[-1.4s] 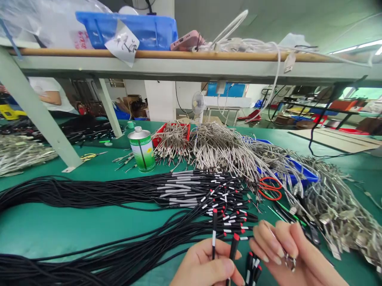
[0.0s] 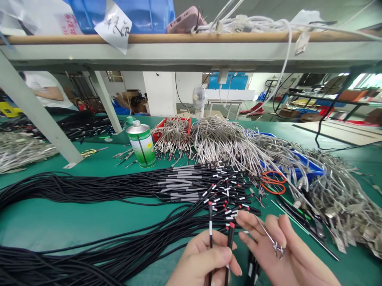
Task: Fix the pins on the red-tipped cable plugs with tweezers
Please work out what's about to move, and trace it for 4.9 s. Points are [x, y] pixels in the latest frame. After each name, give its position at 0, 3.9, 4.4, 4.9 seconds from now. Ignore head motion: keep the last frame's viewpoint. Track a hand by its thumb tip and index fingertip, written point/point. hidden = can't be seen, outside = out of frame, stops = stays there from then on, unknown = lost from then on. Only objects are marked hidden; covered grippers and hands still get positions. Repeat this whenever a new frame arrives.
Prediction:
metal tweezers: [273, 243] hidden hidden [261, 232]
black cable with red-tipped plug: [230, 240] [225, 232] hidden hidden
black cable with red-tipped plug: [211, 226] [207, 218] [215, 224] [245, 255]
left hand: [234, 248]/[228, 249] [229, 239]/[223, 240] [224, 230]/[234, 246] [251, 272]/[250, 273]

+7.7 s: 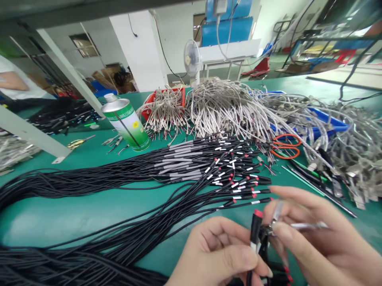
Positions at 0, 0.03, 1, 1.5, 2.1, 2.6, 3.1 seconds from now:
metal tweezers: [284, 224] [284, 224] hidden hidden [298, 205] [284, 210] [274, 212]
black cable with red-tipped plug: hidden hidden hidden hidden [227, 212] [256, 227] [255, 238]
black cable with red-tipped plug: hidden hidden hidden hidden [244, 172] [194, 162] [241, 178]
left hand: [258, 257]/[253, 245] [261, 259]/[252, 245] [255, 266]/[255, 257] [216, 222]/[221, 216] [226, 213]/[226, 222] [212, 205]/[210, 206] [255, 252]/[253, 247]

